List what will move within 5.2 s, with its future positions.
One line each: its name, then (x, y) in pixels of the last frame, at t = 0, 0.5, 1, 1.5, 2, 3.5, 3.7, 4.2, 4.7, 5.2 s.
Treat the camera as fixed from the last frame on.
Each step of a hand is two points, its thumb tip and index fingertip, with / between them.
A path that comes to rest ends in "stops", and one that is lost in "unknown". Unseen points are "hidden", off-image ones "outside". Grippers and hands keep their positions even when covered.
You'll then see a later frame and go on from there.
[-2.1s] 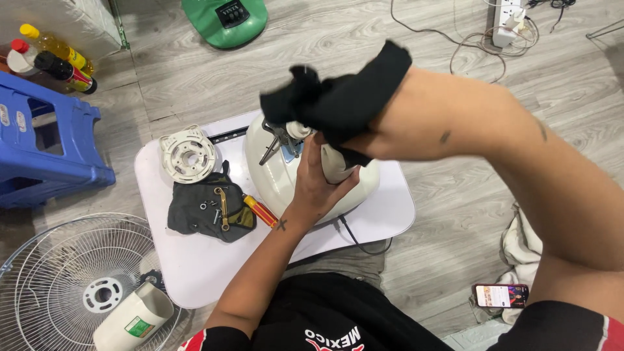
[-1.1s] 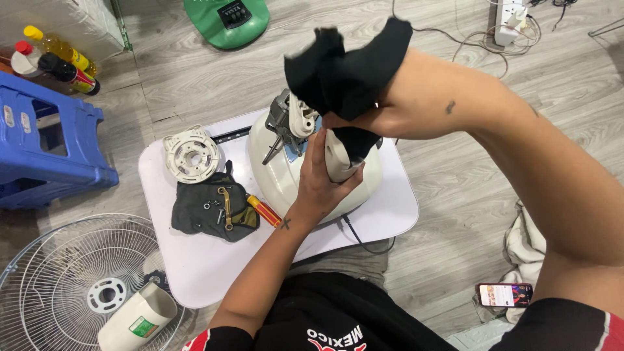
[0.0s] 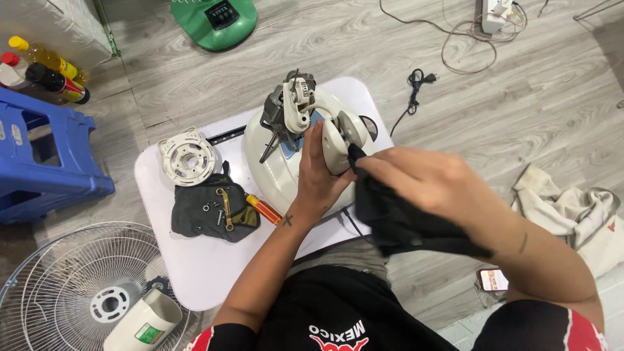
black cloth: (402, 219) (444, 146) (428, 146) (421, 190) (421, 212) (380, 125) (379, 97) (388, 103) (389, 94) (403, 152)
right hand: (376, 169)/(363, 161) (384, 146)/(374, 145) (368, 140)/(375, 161) (367, 171)/(372, 175) (369, 176)/(370, 178) (377, 159)/(359, 142) (389, 132)/(385, 121) (384, 136)/(354, 118) (391, 132)/(375, 112) (377, 163)/(357, 144)

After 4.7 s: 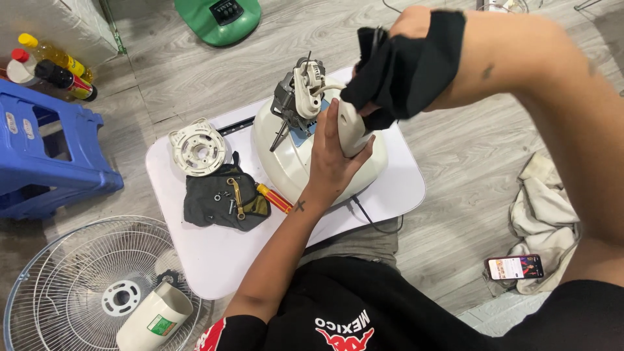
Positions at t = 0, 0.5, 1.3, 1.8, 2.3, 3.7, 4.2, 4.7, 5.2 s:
black cloth: (408, 70) (425, 126) (470, 154) (450, 168) (430, 167) (361, 211) (334, 235) (332, 239) (348, 240)
white fan stand with motor: (322, 144) (323, 144) (327, 129) stops
left hand: (372, 140)/(337, 99) (375, 145)/(338, 99) (378, 174)/(365, 156) (404, 174)/(399, 165) (368, 181)/(360, 179) (311, 221)/(305, 214) (321, 228)/(316, 215) (334, 231)/(340, 225) (345, 247)/(348, 225)
right hand: (409, 110)/(393, 89) (397, 140)/(377, 119) (453, 149)/(445, 140) (433, 167)/(425, 161) (428, 161)/(419, 154) (399, 217)/(400, 181) (361, 226)/(355, 217) (348, 229)/(333, 220) (362, 220)/(353, 223)

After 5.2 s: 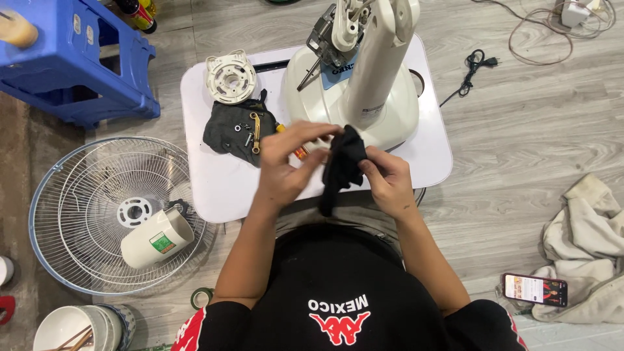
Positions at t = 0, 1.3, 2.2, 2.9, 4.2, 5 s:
black cloth: (343, 164) (336, 167) (352, 152) (382, 152) (442, 124) (420, 66)
white fan stand with motor: (356, 80) (356, 80) (356, 80) (356, 80) (356, 80) (348, 95)
left hand: (333, 148)/(340, 129) (327, 136)/(328, 140) (361, 145)/(378, 143) (396, 148)/(397, 152) (413, 66)/(436, 92) (353, 37)/outside
right hand: (365, 160)/(356, 161) (355, 159)/(353, 148) (358, 175)/(349, 149) (378, 177)/(382, 136) (429, 162)/(431, 142) (434, 97)/(446, 64)

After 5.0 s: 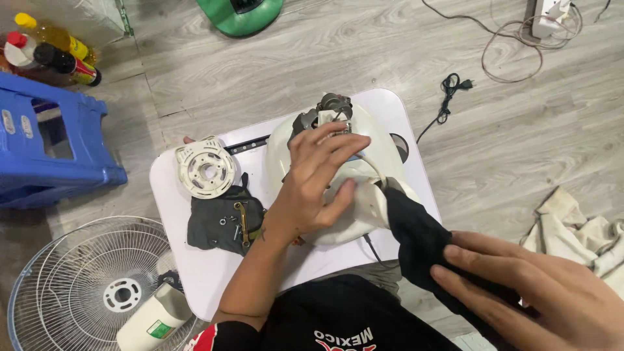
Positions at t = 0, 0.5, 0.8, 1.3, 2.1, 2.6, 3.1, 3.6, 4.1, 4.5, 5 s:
black cloth: (429, 252) (411, 245) (407, 232) (417, 235) (433, 226) (436, 226) (436, 224) (429, 230) (431, 234) (464, 260) (367, 262)
white fan stand with motor: (339, 174) (339, 173) (340, 170) (348, 172) (361, 174) (363, 174) (362, 172) (363, 175) (360, 177) (365, 175) (349, 176)
left hand: (351, 185)/(365, 144) (386, 227)/(383, 154) (383, 229)/(378, 162) (369, 239)/(378, 168) (366, 167)/(381, 166) (368, 176)/(383, 171) (372, 174)/(382, 171) (376, 167)/(396, 159) (361, 164)/(393, 149) (376, 168)/(398, 126) (350, 277)/(353, 248)
right hand: (447, 301)/(456, 263) (448, 289)/(413, 252) (435, 284)/(408, 248) (448, 291)/(417, 255) (461, 284)/(440, 251) (471, 287)/(448, 253) (474, 284)/(449, 252) (468, 278)/(445, 252) (472, 287)/(446, 261) (531, 333)/(480, 289) (374, 267)/(361, 248)

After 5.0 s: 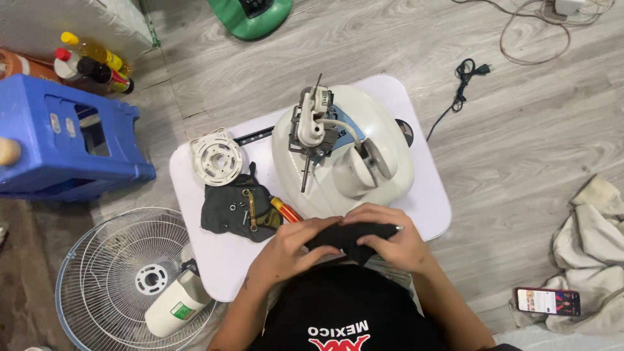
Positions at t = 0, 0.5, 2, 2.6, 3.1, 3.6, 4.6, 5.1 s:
black cloth: (351, 237) (254, 250) (472, 172) (348, 121) (343, 123) (357, 122) (378, 71) (391, 91)
white fan stand with motor: (343, 154) (343, 154) (343, 154) (338, 163) (332, 158) (327, 150) (325, 130) (325, 130)
thin metal rod: (396, 229) (330, 234) (292, 224) stops
left hand: (335, 251)/(337, 223) (235, 258)/(240, 263) (309, 175)/(297, 145) (319, 140)/(328, 121) (317, 120)/(335, 109) (320, 134)/(326, 119) (347, 59)/(356, 45) (333, 136)/(343, 112)
right hand: (357, 241)/(346, 224) (361, 233)/(337, 234) (472, 179)/(481, 148) (363, 131)/(339, 101) (367, 129)/(337, 128) (377, 137)/(359, 107) (408, 67)/(401, 65) (386, 129)/(408, 142)

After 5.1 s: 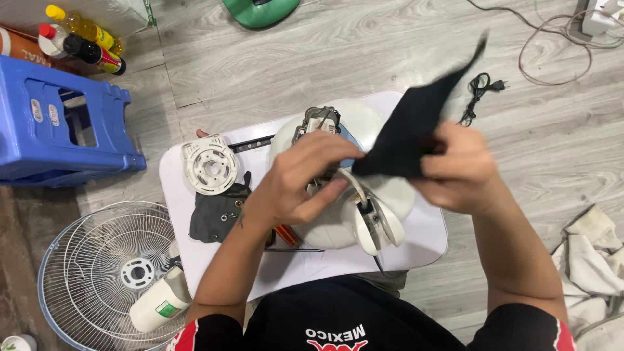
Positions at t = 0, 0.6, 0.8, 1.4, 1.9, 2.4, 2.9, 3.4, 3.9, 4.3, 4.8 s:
black cloth: (414, 127) (371, 177) (369, 169) (360, 167) (358, 170) (372, 161) (368, 181) (374, 187) (358, 183) (362, 186) (353, 179)
white fan stand with motor: (343, 185) (334, 183) (335, 185) (331, 190) (335, 190) (333, 181) (339, 185) (326, 190) (316, 193) (322, 193) (324, 190)
left hand: (349, 182)/(362, 155) (348, 174)/(347, 176) (348, 173)/(346, 176) (345, 169)/(347, 170) (341, 173)/(351, 173) (340, 182)/(343, 180) (338, 185)/(322, 179) (341, 174)/(320, 174) (345, 175)/(331, 175) (345, 175)/(324, 174) (343, 179)/(335, 171)
right hand: (404, 167)/(426, 184) (394, 180)/(409, 192) (388, 166)/(400, 180) (382, 169)/(379, 185) (391, 163)/(366, 189) (430, 187)/(404, 199) (386, 194)/(399, 198) (381, 182)/(373, 200) (379, 191)/(380, 194) (378, 194)/(378, 204) (374, 199)/(389, 197)

